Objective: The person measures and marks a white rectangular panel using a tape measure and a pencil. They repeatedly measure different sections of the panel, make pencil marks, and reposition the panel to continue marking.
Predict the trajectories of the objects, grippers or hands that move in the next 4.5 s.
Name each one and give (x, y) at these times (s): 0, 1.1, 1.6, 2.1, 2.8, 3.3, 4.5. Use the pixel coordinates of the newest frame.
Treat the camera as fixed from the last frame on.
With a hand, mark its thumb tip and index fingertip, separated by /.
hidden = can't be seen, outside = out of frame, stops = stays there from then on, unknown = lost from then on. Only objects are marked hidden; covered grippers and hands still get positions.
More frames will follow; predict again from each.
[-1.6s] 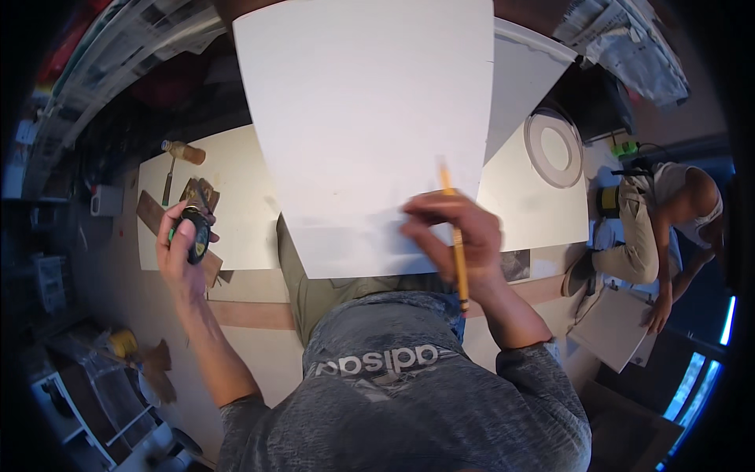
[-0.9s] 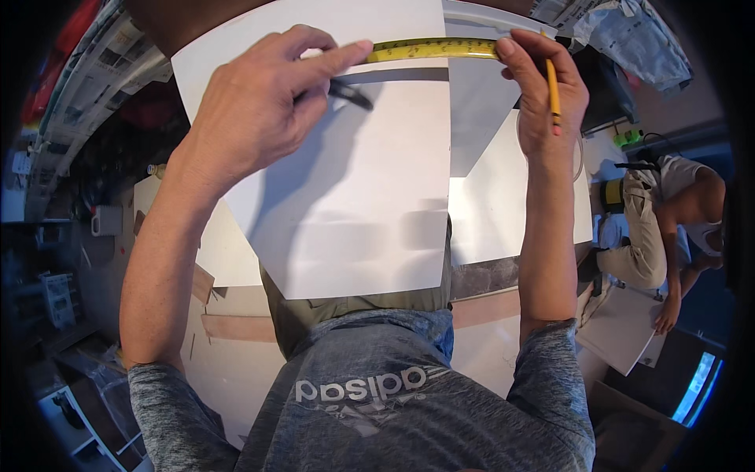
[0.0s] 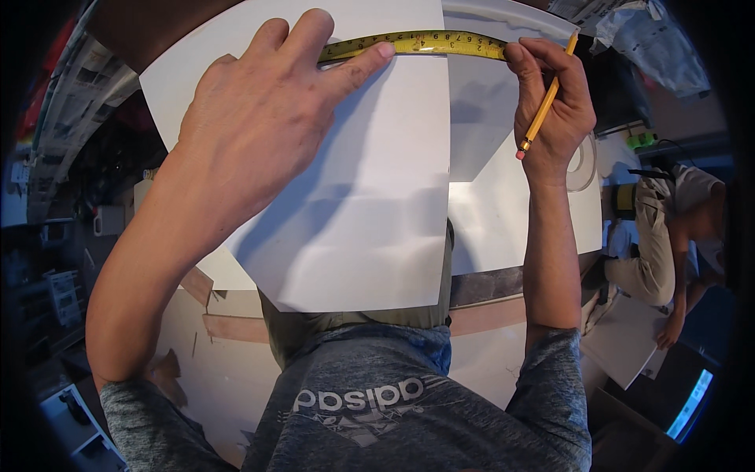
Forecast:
yellow pencil: (547, 100) (542, 98) (570, 131) (512, 147) (509, 142) (492, 140) (509, 135)
left hand: (311, 89)/(387, 53) (294, 107)/(377, 61) (302, 107)/(379, 59) (297, 117)/(376, 60) stops
right hand: (509, 52)/(519, 43) (510, 56)/(517, 43) (577, 93)/(559, 51) (479, 98)/(499, 85) (463, 85)/(482, 87) (445, 79)/(465, 82) (467, 81)/(484, 84)

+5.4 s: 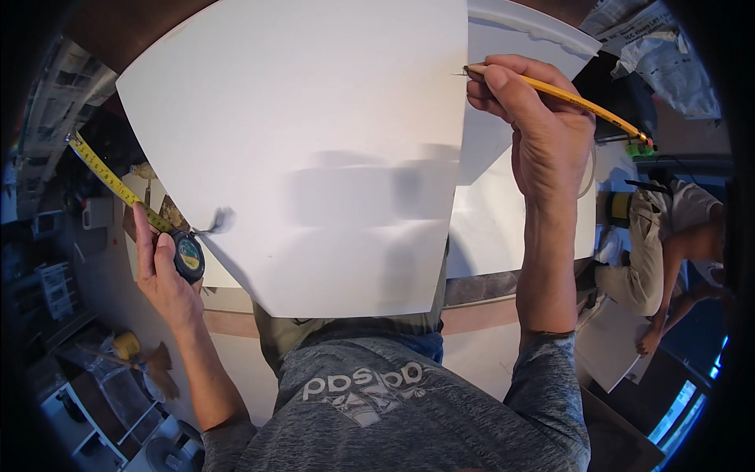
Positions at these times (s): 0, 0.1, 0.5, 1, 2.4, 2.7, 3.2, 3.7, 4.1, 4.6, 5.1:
tape measure with yellow blade: (185, 253) (188, 256) (191, 265) (190, 262) (188, 266) (187, 268) (190, 283) (354, 314) (376, 280) (374, 273) (380, 270)
yellow pencil: (564, 96) (566, 96) (565, 100) (561, 105) (565, 90) (562, 106) (564, 223) (518, 298) (501, 291) (495, 286) (486, 283)
left hand: (161, 237)/(142, 206) (164, 242)/(146, 211) (170, 251)/(153, 220) (170, 245)/(152, 215) (169, 253)/(150, 224) (168, 255)/(149, 226) (180, 270)/(160, 239) (345, 333)/(377, 308) (366, 305)/(398, 280) (366, 296)/(399, 274) (363, 292)/(401, 272)
right hand: (491, 69)/(487, 56) (493, 70)/(489, 57) (491, 74)/(489, 65) (488, 86)/(486, 73) (494, 66)/(491, 60) (487, 85)/(486, 78) (532, 181)/(523, 164) (502, 263)/(500, 245) (460, 267)/(477, 241) (457, 263)/(472, 241) (454, 260)/(463, 253)

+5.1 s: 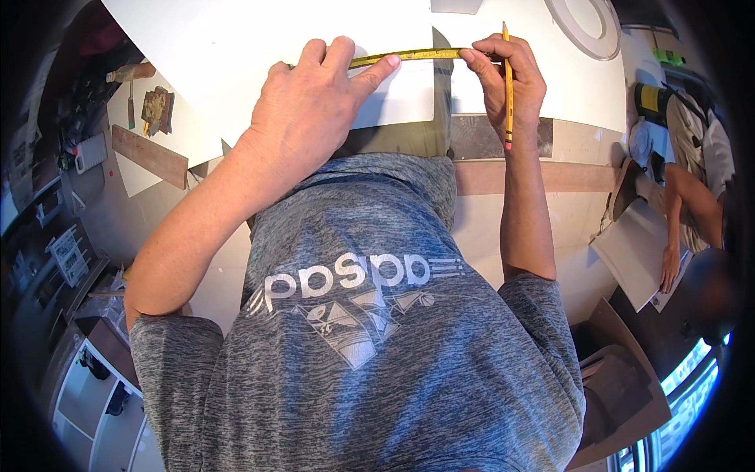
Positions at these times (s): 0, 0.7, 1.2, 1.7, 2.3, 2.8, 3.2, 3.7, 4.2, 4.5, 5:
tape measure with yellow blade: (362, 61) (363, 63) (365, 63) (369, 62) (369, 63) (369, 63) (369, 63) (370, 63) (362, 66) (205, 93) (180, 152)
yellow pencil: (508, 86) (508, 85) (537, 106) (518, 118) (493, 112) (487, 110) (487, 110) (487, 109) (531, 109) (533, 105) (516, 87)
left hand: (342, 92)/(390, 60) (341, 95)/(387, 61) (342, 97)/(385, 61) (348, 96)/(385, 60) (348, 96)/(386, 60) (349, 96)/(386, 60) (345, 98)/(385, 60) (344, 99)/(387, 60) (346, 100)/(391, 59) (222, 83)/(192, 32) (165, 139)/(148, 125)
right hand: (461, 53)/(472, 46) (460, 54)/(472, 47) (519, 45)/(518, 23) (460, 77)/(465, 62) (442, 75)/(452, 78) (440, 72)/(452, 79) (440, 74)/(455, 81) (440, 74)/(454, 81) (473, 66)/(485, 63) (478, 78)/(484, 62) (451, 71)/(454, 58)

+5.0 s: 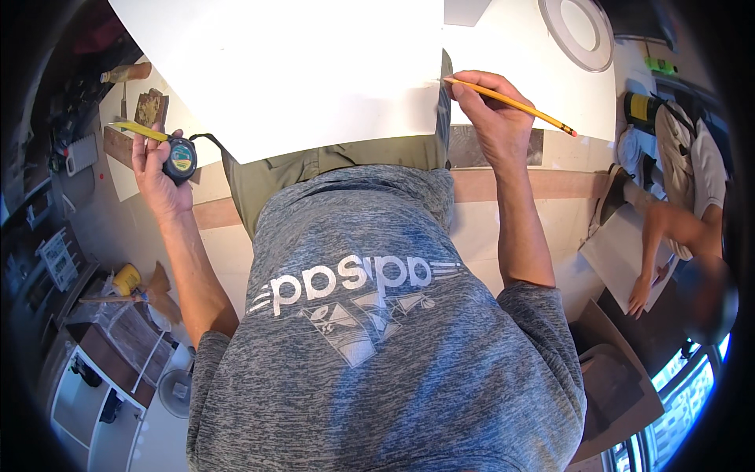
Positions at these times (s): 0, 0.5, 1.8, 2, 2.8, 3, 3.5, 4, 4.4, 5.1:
tape measure with yellow blade: (178, 158) (209, 165) stops
yellow pencil: (514, 104) (512, 99) (512, 99) (512, 101) (513, 99) (515, 93) (515, 93) (510, 105) (511, 103) (509, 126)
left hand: (163, 145)/(145, 129) (220, 130)/(209, 116) (225, 128)/(223, 121) stops
right hand: (453, 87)/(456, 74) (451, 83)/(451, 72) (452, 88)/(451, 78) (450, 90)/(451, 80) (450, 86)/(451, 76) (450, 80)/(452, 69) (450, 77)/(452, 67) (449, 95)/(451, 85) (451, 91)/(452, 81) (482, 89)/(479, 81)

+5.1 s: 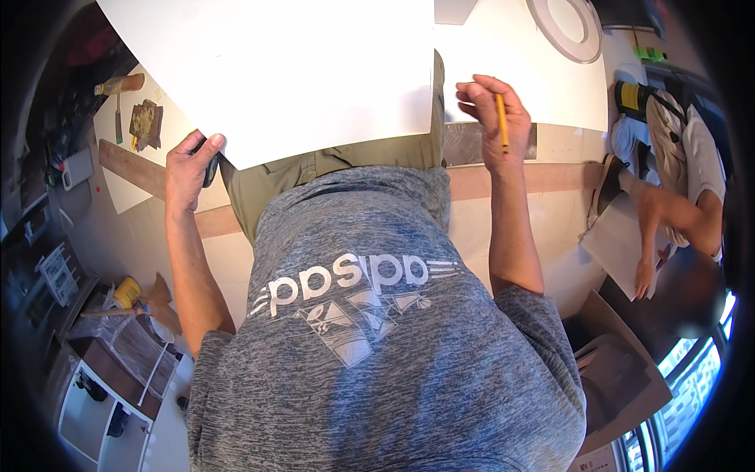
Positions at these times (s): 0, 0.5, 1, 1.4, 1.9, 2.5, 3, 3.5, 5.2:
white rectangular panel: (301, 50) (295, 49) outside outside outside outside outside outside outside
tape measure with yellow blade: (210, 170) (206, 169) (186, 155) (198, 159) (197, 160) (143, 116) (116, 108) (107, 171) (116, 175)
yellow pencil: (501, 120) (473, 117) (463, 123) (462, 135) (462, 141) (491, 5) outside (665, 169) (620, 171)
left hand: (221, 135)/(220, 130) (214, 137)/(210, 130) (187, 121)/(187, 108) (199, 128)/(203, 125) (198, 133)/(204, 131) (139, 84)/(141, 71) (111, 66)/(127, 65) (83, 143)/(96, 119) (98, 137)/(116, 118)
right hand: (473, 85)/(470, 78) (439, 84)/(431, 75) (433, 92)/(425, 87) (430, 101)/(424, 94) (431, 107)/(426, 99) outside outside unknown

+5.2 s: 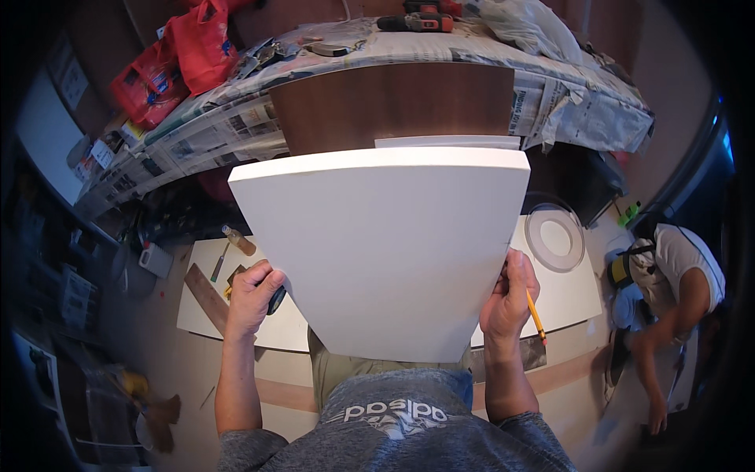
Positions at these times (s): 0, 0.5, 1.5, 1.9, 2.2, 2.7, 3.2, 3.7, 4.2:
tape measure with yellow blade: (275, 300) (272, 300) (278, 294) (295, 263) (300, 252) (300, 252) (302, 261) (288, 328) hidden
yellow pencil: (533, 313) (533, 316) (524, 302) (508, 249) (499, 233) (493, 229) (494, 229) (494, 296) (466, 332)
left hand: (281, 272)/(288, 271) (274, 268)/(279, 274) (282, 263)/(289, 263) (307, 234)/(310, 242) (315, 225)/(317, 232) (314, 225)/(315, 232) (313, 230)/(317, 238) (280, 303)/(290, 304) (311, 414)/(314, 409)
right hand: (520, 256)/(497, 246) (516, 256)/(495, 243) (507, 244)/(489, 237) (491, 210)/(477, 213) (477, 202)/(467, 208) (472, 201)/(464, 203) (470, 201)/(461, 204) (480, 281)/(479, 281) (451, 322)/(469, 313)

